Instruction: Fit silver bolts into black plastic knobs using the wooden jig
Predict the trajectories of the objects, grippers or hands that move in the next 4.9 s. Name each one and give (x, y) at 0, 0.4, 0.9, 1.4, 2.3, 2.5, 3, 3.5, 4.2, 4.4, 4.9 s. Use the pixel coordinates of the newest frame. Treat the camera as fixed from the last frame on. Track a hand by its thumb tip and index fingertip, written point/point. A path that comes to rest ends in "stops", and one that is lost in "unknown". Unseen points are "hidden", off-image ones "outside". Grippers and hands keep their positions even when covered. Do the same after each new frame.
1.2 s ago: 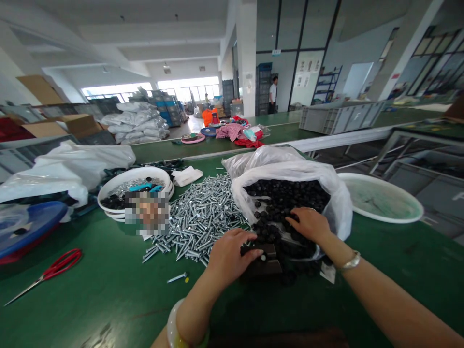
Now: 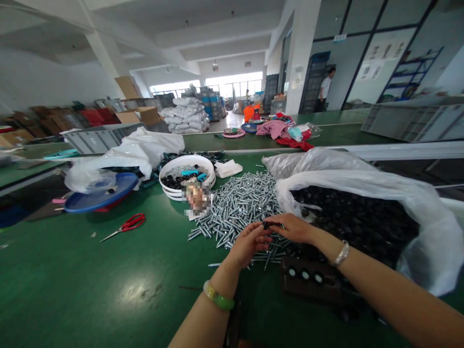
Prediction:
black plastic knob: (266, 225) (268, 233) (265, 237) (271, 247) (277, 254) (273, 256) (282, 257) (322, 278) (358, 316) (361, 321) (356, 329)
silver bolt: hidden hidden (283, 225) (282, 247) (280, 254) (274, 256) (282, 257) (322, 278) (358, 316) (359, 320) (356, 329)
left hand: (265, 228)/(264, 227) (267, 227)/(264, 232) (279, 240)/(273, 234) (286, 256)/(280, 242) (293, 268)/(289, 252) (282, 268)/(281, 255) (295, 273)/(284, 259) (348, 305)/(333, 274) outside/(379, 326) outside/(385, 336) outside/(372, 333)
right hand: (270, 228)/(261, 226) (287, 214)/(285, 216) (286, 223)/(283, 224) (291, 251)/(289, 253) (296, 254)/(299, 252) (323, 254)/(321, 254) (345, 274)/(345, 277) (347, 306)/(336, 281) (367, 342)/outside (370, 346)/outside outside/(348, 334)

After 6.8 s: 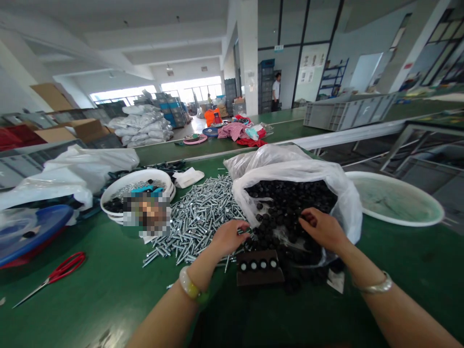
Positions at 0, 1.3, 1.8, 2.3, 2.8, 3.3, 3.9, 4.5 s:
left hand: (249, 235)/(251, 228) (240, 272)/(246, 264) (242, 270)/(247, 263) (242, 274)/(248, 264) (282, 236)/(282, 231) (290, 233)/(291, 228) (256, 264)/(253, 258) (255, 271)/(258, 268)
right hand: (298, 219)/(299, 217) (278, 268)/(267, 259) (280, 267)/(265, 261) (286, 272)/(275, 244) (300, 225)/(292, 224) (310, 221)/(308, 214) (266, 269)/(258, 267) (268, 272)/(257, 265)

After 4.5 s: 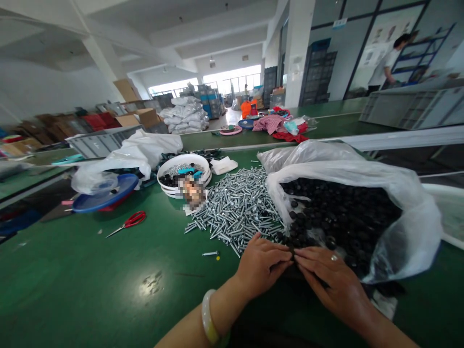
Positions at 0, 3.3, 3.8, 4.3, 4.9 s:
silver bolt: (210, 253) (254, 256) (250, 261) (239, 278) hidden
left hand: (291, 263)/(294, 261) (256, 272)/(260, 256) (250, 267)/(254, 254) (237, 245)/(242, 239) (296, 278)/(293, 256)

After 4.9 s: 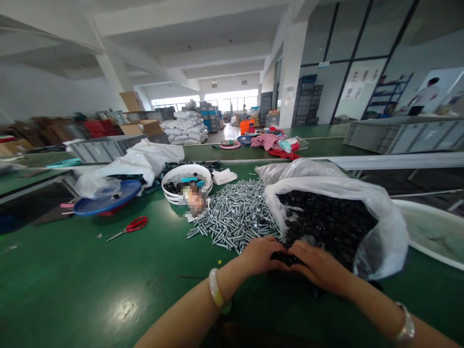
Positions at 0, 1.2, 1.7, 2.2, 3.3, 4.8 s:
bunch of knob-headed bolts: (280, 257) (268, 231) hidden hidden hidden hidden
bunch of knob-headed bolts: (294, 259) (324, 227) (245, 303) hidden hidden hidden
left hand: (292, 275)/(289, 257) (275, 237)/(272, 230) unknown
right hand: (295, 265)/(289, 261) (321, 225)/(317, 220) (233, 284)/(233, 282) (239, 292)/(233, 282) (322, 226)/(315, 218) (294, 237)/(289, 215)

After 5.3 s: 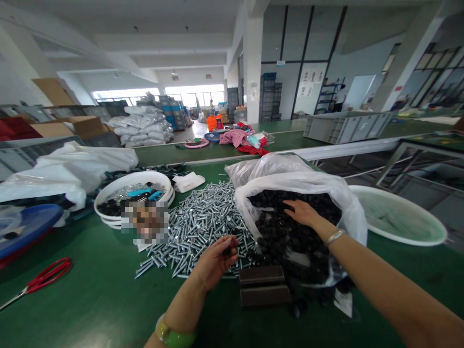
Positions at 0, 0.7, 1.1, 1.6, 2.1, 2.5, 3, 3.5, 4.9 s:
black plastic knob: hidden hidden hidden (222, 269) (217, 258) (213, 258) (219, 262) (224, 265) (254, 284)
silver bolt: hidden hidden hidden hidden hidden hidden (227, 254) (225, 265) (254, 284)
left hand: (230, 241)/(233, 238) (224, 248)/(227, 245) (225, 262)/(229, 256) (221, 256)/(232, 252) (223, 259)/(224, 250) (224, 258)/(224, 252) (234, 267)/(230, 256) (235, 276)/(229, 261) (226, 266)/(220, 258)
right hand: (287, 210)/(284, 204) (260, 242)/(256, 240) (263, 246)/(259, 245) (248, 255)/(245, 252) (245, 249)/(237, 247) (245, 242)/(239, 239) (226, 254)/(222, 247) (257, 262)/(247, 248) (243, 249)/(237, 249)

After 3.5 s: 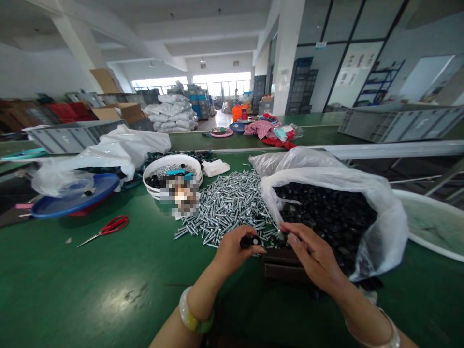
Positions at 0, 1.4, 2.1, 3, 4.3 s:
black plastic knob: (254, 241) (280, 261) stops
silver bolt: (255, 241) (280, 261) stops
black plastic knob: (245, 243) (242, 240) (247, 248) (267, 259) (273, 261)
silver bolt: hidden hidden (255, 244) (268, 260) (273, 261)
black plastic knob: hidden hidden hidden (253, 262) (244, 245)
left hand: (265, 250)/(259, 238) (253, 243)/(247, 236) (266, 253)/(259, 241) (271, 266)/(272, 255) (251, 249)/(247, 236)
right hand: (288, 241)/(278, 228) (267, 233)/(261, 232) (262, 244)/(253, 241) (310, 265)/(301, 256) (266, 234)/(254, 230)

